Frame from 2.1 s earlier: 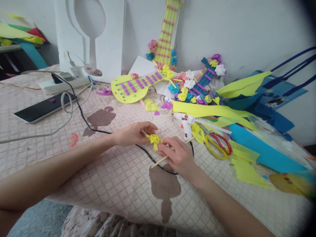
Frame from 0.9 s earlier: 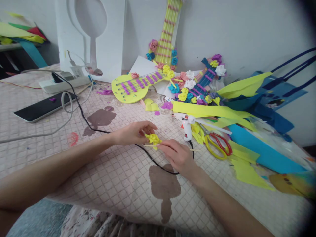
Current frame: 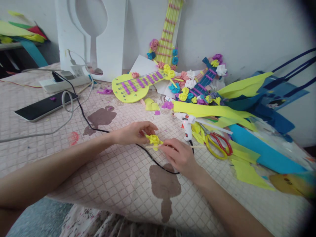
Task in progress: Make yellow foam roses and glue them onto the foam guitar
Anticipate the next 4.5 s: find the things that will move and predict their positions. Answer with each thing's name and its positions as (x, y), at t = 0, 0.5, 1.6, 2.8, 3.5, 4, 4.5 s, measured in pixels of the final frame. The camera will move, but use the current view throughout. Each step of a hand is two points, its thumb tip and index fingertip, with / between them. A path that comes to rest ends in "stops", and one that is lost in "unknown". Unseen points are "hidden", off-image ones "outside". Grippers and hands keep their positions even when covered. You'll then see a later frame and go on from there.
thin wooden stick: (169, 147) (170, 147) (172, 153) (173, 153) (174, 149) (185, 150) (183, 152)
left hand: (151, 142)/(158, 132) (151, 141)/(158, 131) (151, 143)/(159, 132) (156, 148)/(154, 150) (153, 147)/(155, 146) (155, 148)/(156, 147) (154, 147)/(152, 150)
right hand: (166, 150)/(159, 149) (168, 150)/(158, 147) (161, 151)/(158, 152) (160, 152)/(160, 154) (166, 148)/(166, 148) (163, 150)/(163, 150) (161, 152)/(162, 152)

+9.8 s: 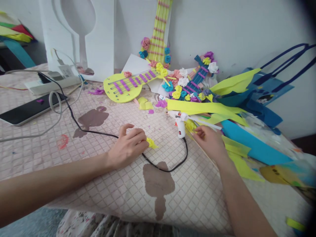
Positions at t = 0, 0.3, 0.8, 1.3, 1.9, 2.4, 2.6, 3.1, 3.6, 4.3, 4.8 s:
white hot glue gun: (180, 120) (180, 121) (189, 134) (179, 143) (178, 144) (178, 144) (179, 143) (184, 137) (185, 130) (183, 130) (183, 129)
left hand: (146, 143)/(146, 147) (146, 145)/(147, 148) (147, 146)/(147, 148) (148, 146)/(148, 147) (148, 146)/(148, 148) (148, 145)/(148, 147) (148, 145)/(147, 147) (147, 144)/(147, 146) (148, 145)/(148, 144) (148, 145)/(148, 139) (147, 144)/(149, 139)
right hand: (193, 134)/(195, 133) (176, 131)/(180, 128) (185, 145)/(190, 149) (179, 154)/(184, 156) (177, 155)/(180, 156) (178, 154)/(179, 154) (179, 155)/(179, 154) (182, 146)/(188, 150) (182, 138)/(185, 142) (179, 137)/(181, 139) (179, 138)/(181, 139)

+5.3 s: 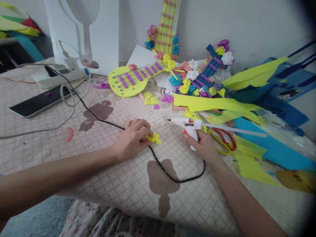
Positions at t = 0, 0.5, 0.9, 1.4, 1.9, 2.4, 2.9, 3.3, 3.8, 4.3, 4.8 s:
thin wooden stick: hidden hidden hidden hidden hidden hidden (215, 154) (217, 156) (216, 157) (216, 159) (224, 156)
left hand: (152, 140)/(152, 138) (151, 139)/(152, 138) (150, 138)/(152, 137) (150, 137)/(152, 136) stops
right hand: (186, 135)/(187, 137) (186, 135)/(187, 137) (186, 135)/(188, 138) (186, 135)/(188, 137) (184, 129)/(185, 129) (183, 131)/(185, 124) (201, 132)/(201, 131) (205, 141)/(207, 143) (205, 140)/(209, 144) (206, 141)/(208, 144) (209, 146)/(211, 148)

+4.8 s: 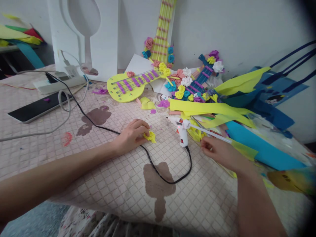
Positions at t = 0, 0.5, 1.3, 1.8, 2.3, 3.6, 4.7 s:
yellow foam rose: (151, 136) (151, 137) (152, 140) (153, 141) stops
thin wooden stick: (217, 158) (178, 150) (169, 146) (170, 149) (169, 150) (167, 152) (173, 146)
left hand: (147, 138)/(149, 138) (148, 138)/(149, 138) (148, 141)/(151, 141) (148, 142)/(151, 141) (149, 142)/(152, 142) (149, 143)/(152, 143) (150, 143)/(152, 144)
right hand: (203, 148)/(205, 150) (182, 152)/(176, 151) (169, 149)/(160, 146) (161, 149)/(159, 147) (164, 149)/(161, 150) (162, 152)/(158, 152) (165, 146)/(167, 148)

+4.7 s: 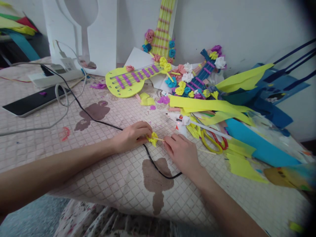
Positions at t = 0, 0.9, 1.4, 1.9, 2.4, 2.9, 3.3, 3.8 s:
right hand: (164, 142)/(166, 144) (165, 141)/(164, 143) (166, 141)/(164, 143) (165, 141)/(162, 140) (162, 142)/(161, 140) (159, 142)/(158, 141) stops

